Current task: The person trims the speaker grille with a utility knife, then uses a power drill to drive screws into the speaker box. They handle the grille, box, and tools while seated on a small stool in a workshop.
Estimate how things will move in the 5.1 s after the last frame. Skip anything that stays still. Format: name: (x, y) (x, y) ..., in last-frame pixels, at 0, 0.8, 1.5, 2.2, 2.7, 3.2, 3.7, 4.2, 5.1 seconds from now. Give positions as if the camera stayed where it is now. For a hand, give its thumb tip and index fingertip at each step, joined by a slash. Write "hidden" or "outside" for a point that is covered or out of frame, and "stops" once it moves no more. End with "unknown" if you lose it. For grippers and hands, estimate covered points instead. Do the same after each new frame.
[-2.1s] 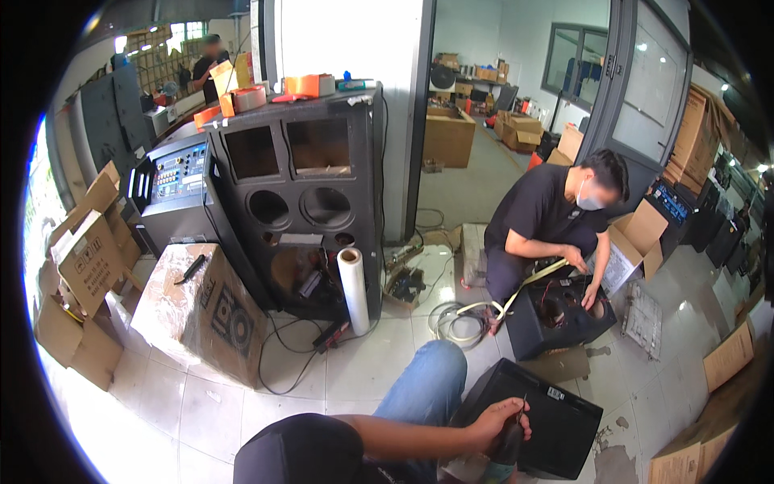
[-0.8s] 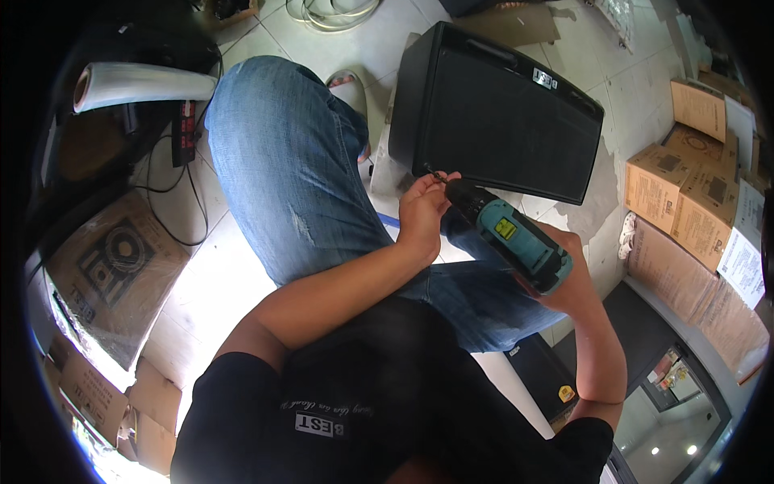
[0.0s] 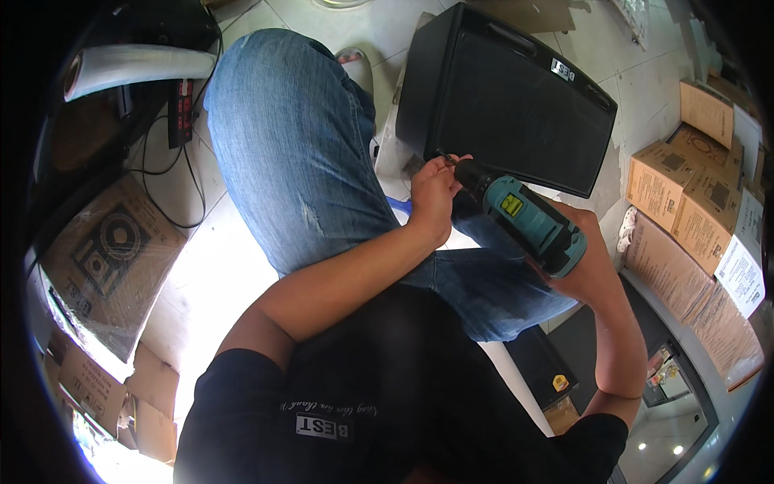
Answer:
teal cordless drill: (522, 215) (526, 204) (546, 234) (541, 227) (537, 215) (537, 160) (543, 144) (570, 145) (570, 145)
left hand: (452, 168)/(458, 158) (484, 208)/(475, 176) (538, 269)/(551, 220) (532, 249)/(543, 212) (518, 231)/(528, 194) (458, 90)/(448, 63) (454, 38)/(421, 21) (456, 47)/(423, 34) (461, 49)/(430, 29)
right hand: (529, 250)/(522, 204) (531, 242)/(529, 195) (530, 260)/(533, 219) (521, 243)/(523, 184) (525, 225)/(536, 168) (547, 157)/(551, 120) (545, 150)/(550, 109) (411, 152)/(427, 151) (522, 136)/(517, 133)

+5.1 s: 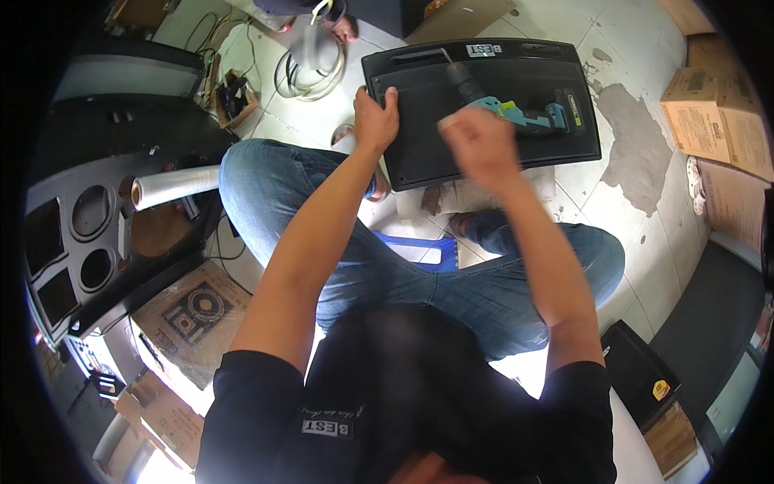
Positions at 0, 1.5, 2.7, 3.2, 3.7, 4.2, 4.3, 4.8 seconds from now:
teal cordless drill: (502, 111) (502, 111) (502, 111) (503, 128) (492, 122) (550, 175) (549, 175) (543, 168)
small screw: hidden hidden hidden hidden (411, 66) (435, 102) (437, 99) (446, 84)
left hand: (393, 89)/(367, 87) (468, 121)/(465, 135) (484, 134)/(482, 127) (471, 105)/(469, 99) (401, 60)/(406, 57) (408, 74)/(417, 72) (410, 73)/(420, 68) (419, 77)/(426, 66)
right hand: (445, 132)/(445, 133) (479, 129)/(480, 139) (504, 115)/(505, 140) (542, 140)/(533, 105) (522, 141)/(518, 97) (528, 198)/(530, 178) (527, 193)/(528, 178) (522, 183)/(519, 174)

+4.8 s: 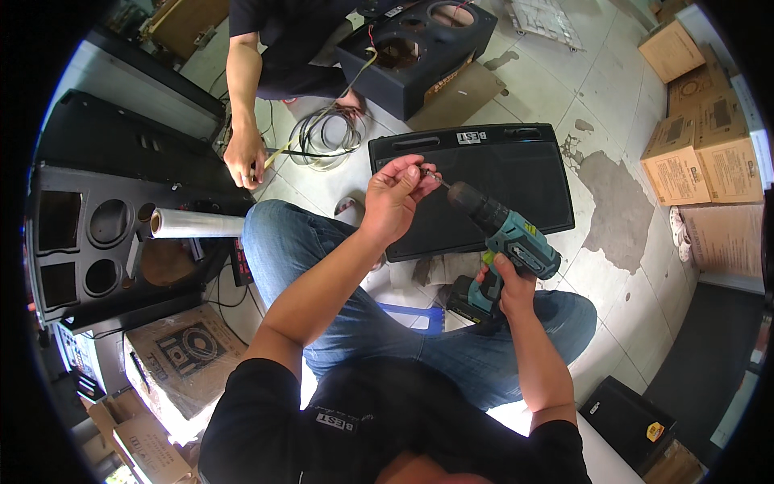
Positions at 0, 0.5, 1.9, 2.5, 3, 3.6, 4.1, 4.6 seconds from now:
teal cordless drill: (513, 242) (475, 278) (475, 283) (481, 280) (485, 281) (504, 286) (501, 279) (501, 280)
small screw: (433, 174) (425, 179) (432, 156) (451, 152) (450, 151) hidden hidden (449, 164)
left hand: (412, 168)/(418, 158) (414, 175)/(424, 150) (380, 106)/(384, 100) (401, 36)/outside (427, 26)/(424, 10) (427, 142)/(439, 122) (441, 167)/(443, 157) (449, 173)/(442, 170)
right hand: (495, 255)/(493, 248) (456, 283)/(475, 255) (467, 284)/(484, 249) (476, 282)/(497, 249) (481, 285)/(501, 249) (483, 291)/(502, 260) (478, 285)/(495, 254) (476, 288)/(492, 260)

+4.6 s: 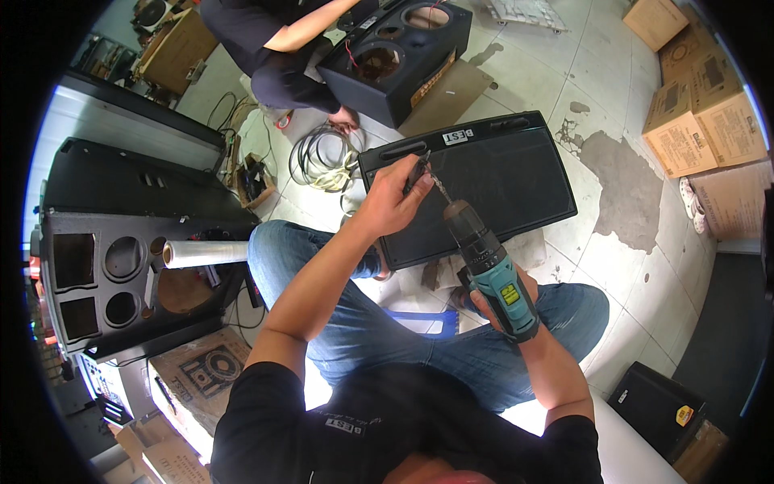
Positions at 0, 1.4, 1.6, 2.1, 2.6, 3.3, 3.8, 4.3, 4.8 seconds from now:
green-handled pliers: (418, 169) (412, 169) (412, 173) (413, 171) (411, 172) (411, 172) (410, 169) (393, 153) (418, 193)
left hand: (431, 177)/(425, 175) (424, 183)/(434, 146) (426, 183)/(439, 150) (424, 181)/(423, 170) (422, 187)/(418, 175) (425, 184)/(414, 176) (426, 178)/(411, 176) (412, 169)/(398, 166) (405, 209)/(414, 182)

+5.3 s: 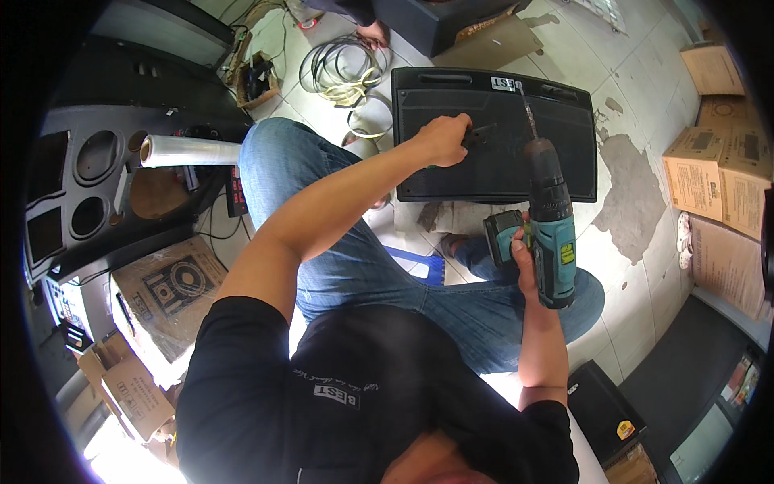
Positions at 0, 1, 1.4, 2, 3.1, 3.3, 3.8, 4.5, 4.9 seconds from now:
teal cordless drill: (550, 236) (534, 193) (515, 148) (430, 44) (429, 44) (431, 44) (425, 44) (425, 46) (453, 56)
green-handled pliers: (473, 133) (458, 153) stops
left hand: (462, 153)/(468, 126) (411, 89)/(416, 77) (418, 95)/(419, 87) (395, 91)/(417, 79) (397, 99)/(417, 81) (394, 96)/(414, 70) (395, 97)/(413, 72) (402, 95)/(417, 84) (418, 95)/(415, 86)
right hand: (514, 239)/(522, 229) (509, 220)/(513, 195) (506, 186)/(502, 143) (440, 72)/(450, 65) (443, 75)/(450, 73) (444, 74)/(450, 74) (442, 73)/(446, 71) (426, 70)/(433, 64) (448, 87)/(456, 68)

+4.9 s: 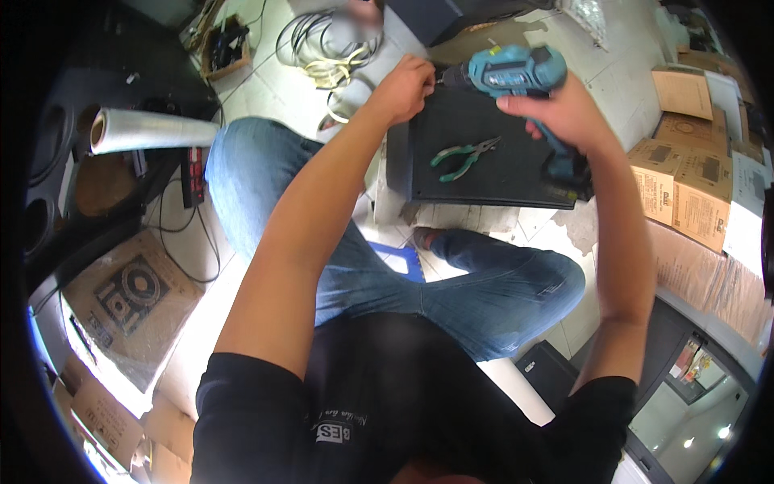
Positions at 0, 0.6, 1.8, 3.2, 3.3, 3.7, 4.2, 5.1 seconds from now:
teal cordless drill: (518, 75) (534, 159) (531, 155) (531, 155) (531, 155) (529, 157) (541, 160) (541, 160)
left hand: (430, 88)/(428, 79) (415, 78)/(415, 60) (431, 87)/(423, 63) (414, 84)/(408, 77) (415, 84)/(410, 75) (439, 96)/(407, 58) (440, 90)/(404, 67) (446, 105)/(406, 70)
right hand: (503, 103)/(506, 82) (543, 170)/(558, 140) (537, 161)/(546, 131) (531, 157)/(541, 129) (532, 156)/(541, 128) (528, 177)/(545, 131) (430, 85)/(445, 93) (429, 88)/(435, 87)

